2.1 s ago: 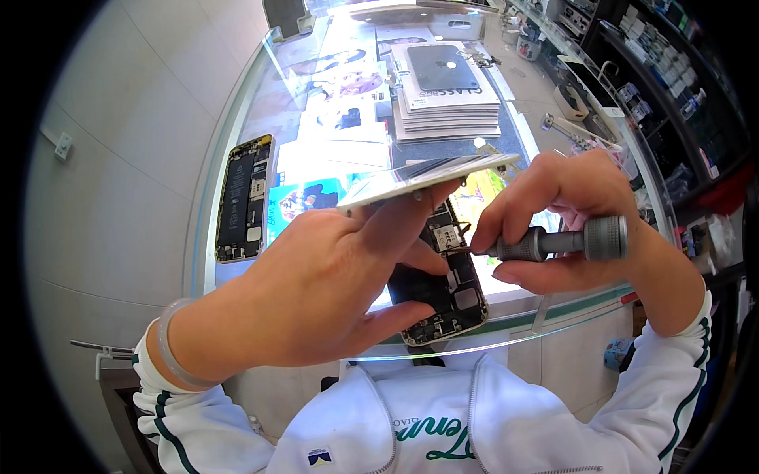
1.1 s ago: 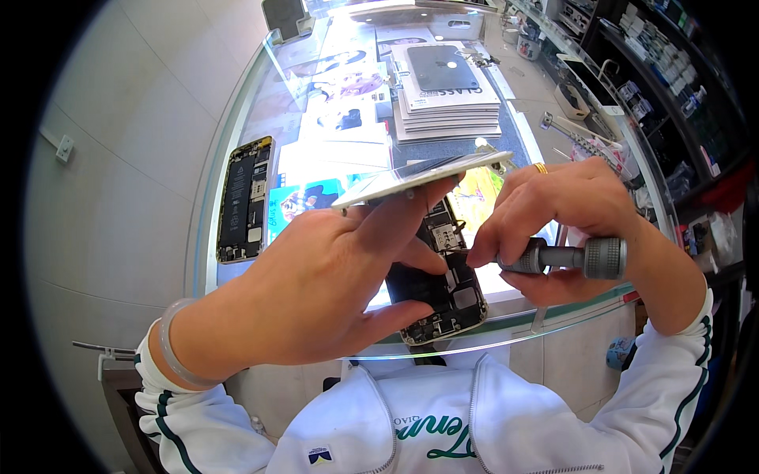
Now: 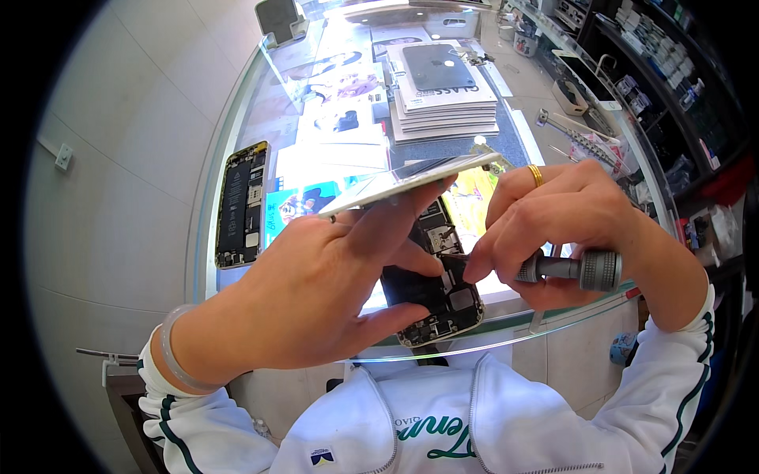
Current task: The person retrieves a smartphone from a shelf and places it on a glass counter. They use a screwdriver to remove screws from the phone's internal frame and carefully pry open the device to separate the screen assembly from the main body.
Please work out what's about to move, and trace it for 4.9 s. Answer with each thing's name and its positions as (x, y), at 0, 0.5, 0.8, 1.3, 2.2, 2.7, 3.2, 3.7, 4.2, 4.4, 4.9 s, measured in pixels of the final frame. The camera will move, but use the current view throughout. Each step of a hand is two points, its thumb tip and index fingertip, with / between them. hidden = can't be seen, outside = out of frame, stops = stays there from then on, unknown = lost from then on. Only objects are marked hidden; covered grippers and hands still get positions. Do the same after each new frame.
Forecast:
opened smartphone with white screen: (433, 273) (432, 275) (428, 277) (426, 278) (426, 273) (426, 272) (425, 259) (428, 253) (427, 240) stops
gray precision screwdriver: (555, 268) (551, 256) (519, 234) (467, 221) (447, 204) (454, 216) (463, 206) (462, 199) (543, 63) (526, 77) (518, 83)
left hand: (398, 320)/(429, 252) (401, 316)/(438, 218) (414, 315)/(436, 178) (411, 317)/(417, 226) (407, 302)/(424, 171) (412, 308)/(425, 193) (419, 311)/(432, 190) (413, 310)/(429, 152) stops
right hand: (519, 279)/(521, 283) (509, 271)/(508, 264) (479, 281)/(475, 222) (446, 271)/(407, 165) (452, 220)/(389, 119) (451, 234)/(398, 139) (449, 240)/(427, 127) (447, 246)/(439, 101) (529, 84)/outside (505, 97)/(512, 13) (502, 99)/(507, 20)

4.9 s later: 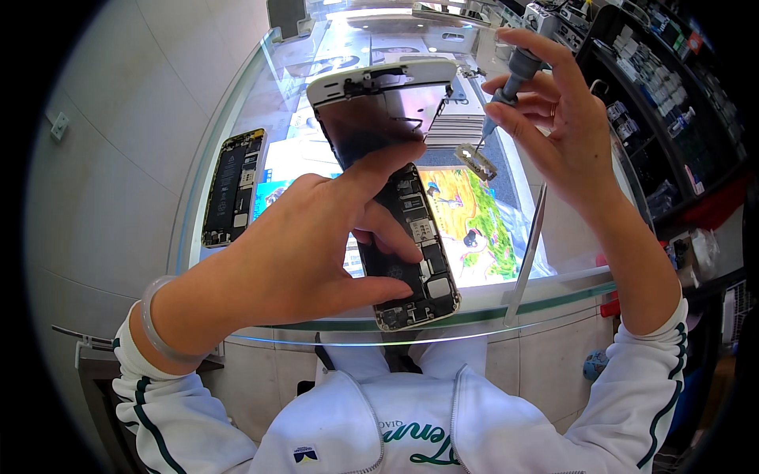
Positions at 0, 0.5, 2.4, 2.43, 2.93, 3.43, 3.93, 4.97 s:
gray precision screwdriver: (506, 95) (507, 96) (513, 194) (515, 195) (498, 208) (502, 211) (502, 212) (498, 226)
double-edged razor blade: (477, 162) (475, 182) hidden hidden (459, 168) stops
left hand: (393, 295)/(419, 146) (395, 294)/(420, 146) (404, 279)/(430, 149) (405, 278)/(431, 150) (396, 267)/(425, 148) (397, 272)/(427, 151) (395, 271)/(422, 155) (394, 281)/(428, 148)
right hand: (490, 109)/(502, 38) (488, 109)/(507, 41) (500, 227)/(475, 181) (492, 238)/(471, 189) (461, 268)/(448, 215) (463, 272)/(451, 223) (458, 269)/(445, 224) (456, 273)/(519, 95)

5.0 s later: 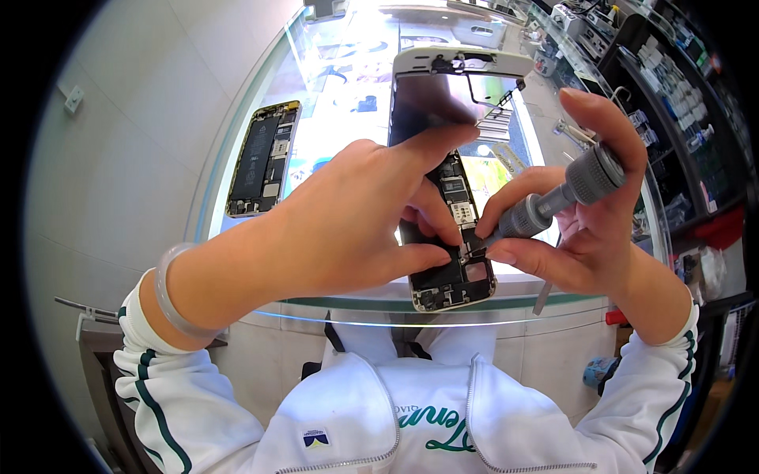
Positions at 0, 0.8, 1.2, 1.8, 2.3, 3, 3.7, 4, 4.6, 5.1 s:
gray precision screwdriver: (543, 210) (511, 231) (497, 233) (504, 228) (501, 226) (511, 219) (511, 220) (548, 178) (516, 174) (505, 175)
left hand: (428, 261)/(472, 132) (435, 251)/(478, 139) (430, 244)/(472, 138) unknown
right hand: (493, 256)/(573, 88) (470, 277)/(509, 138) (478, 244)/(460, 145) (475, 271)/(492, 133) (474, 266)/(482, 147) (494, 250)/(497, 145) (492, 256)/(513, 143) (522, 216)/(578, 56) (500, 207)/(542, 64) (493, 212)/(521, 73)

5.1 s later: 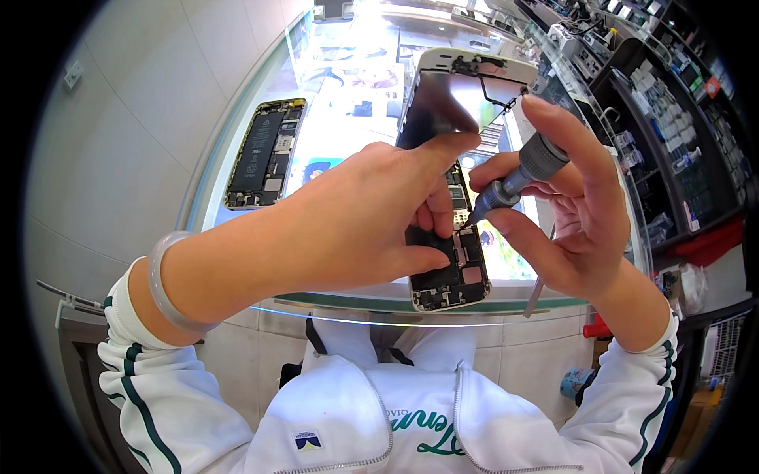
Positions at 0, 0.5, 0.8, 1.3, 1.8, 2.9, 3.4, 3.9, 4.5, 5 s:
opened smartphone with white screen: (455, 216) (452, 215) (453, 214) (439, 215) (439, 215) (445, 229) (443, 229) (445, 231) stops
gray precision screwdriver: (510, 186) (582, 145) (556, 140) (567, 132) (561, 108) (554, 108) (510, 183) (506, 242) (490, 231) (493, 225)
small metal cover plate: hidden hidden hidden hidden hidden (533, 130) (467, 198) (455, 200) (455, 194) (457, 193)
left hand: (432, 255)/(470, 148) (429, 261)/(476, 140) (421, 224)/(456, 165) (420, 188)/(445, 142) (411, 201)/(436, 149) (421, 208)/(440, 168) (412, 216)/(443, 172) (419, 212)/(447, 170) (416, 214)/(441, 177) (412, 217)/(433, 180)
right hand: (493, 220)/(535, 96) (562, 171)/(631, 55) (541, 167)/(589, 55) (564, 146)/(599, 48) (542, 122)/(543, 101) (536, 130)/(543, 124) (483, 195)/(478, 182) (486, 221)/(466, 207) (476, 211)/(461, 195) (478, 209)/(462, 193)

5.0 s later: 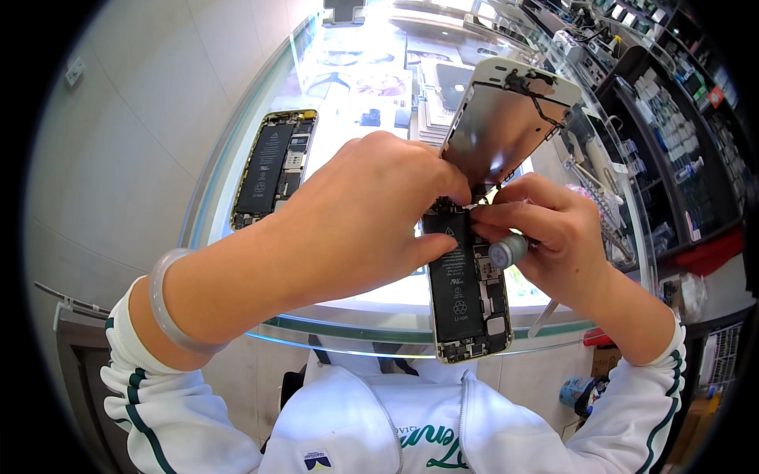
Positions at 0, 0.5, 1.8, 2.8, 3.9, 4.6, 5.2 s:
gray precision screwdriver: (510, 250) (513, 253) (534, 251) (620, 139) (610, 142) (561, 238) (562, 239)
left hand: (429, 242)/(452, 204) (431, 243)/(453, 203) (445, 245)/(454, 225) (438, 249)/(456, 225) (443, 246)/(459, 221) (448, 238)/(455, 227) (448, 238)/(458, 226)
right hand: (494, 232)/(481, 217) (509, 234)/(481, 220) (503, 243)/(489, 215) (604, 110)/(589, 122) (575, 151)/(581, 145) (520, 244)/(552, 220) (518, 243)/(552, 221)

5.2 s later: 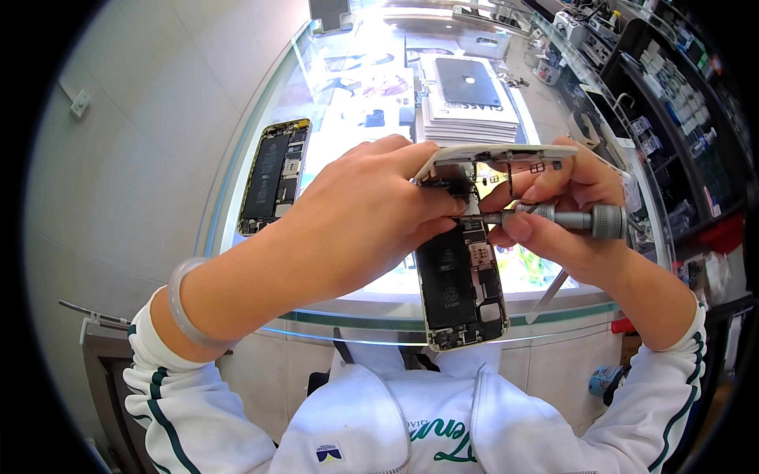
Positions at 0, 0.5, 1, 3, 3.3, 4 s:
gray precision screwdriver: (553, 219) (550, 217) (551, 216) (558, 189) (556, 190) (558, 222)
right hand: (505, 227)/(542, 202) (505, 234)/(534, 197) (504, 227)/(538, 202) (513, 211)/(532, 171) (513, 211)/(533, 173) (511, 219)/(540, 199)

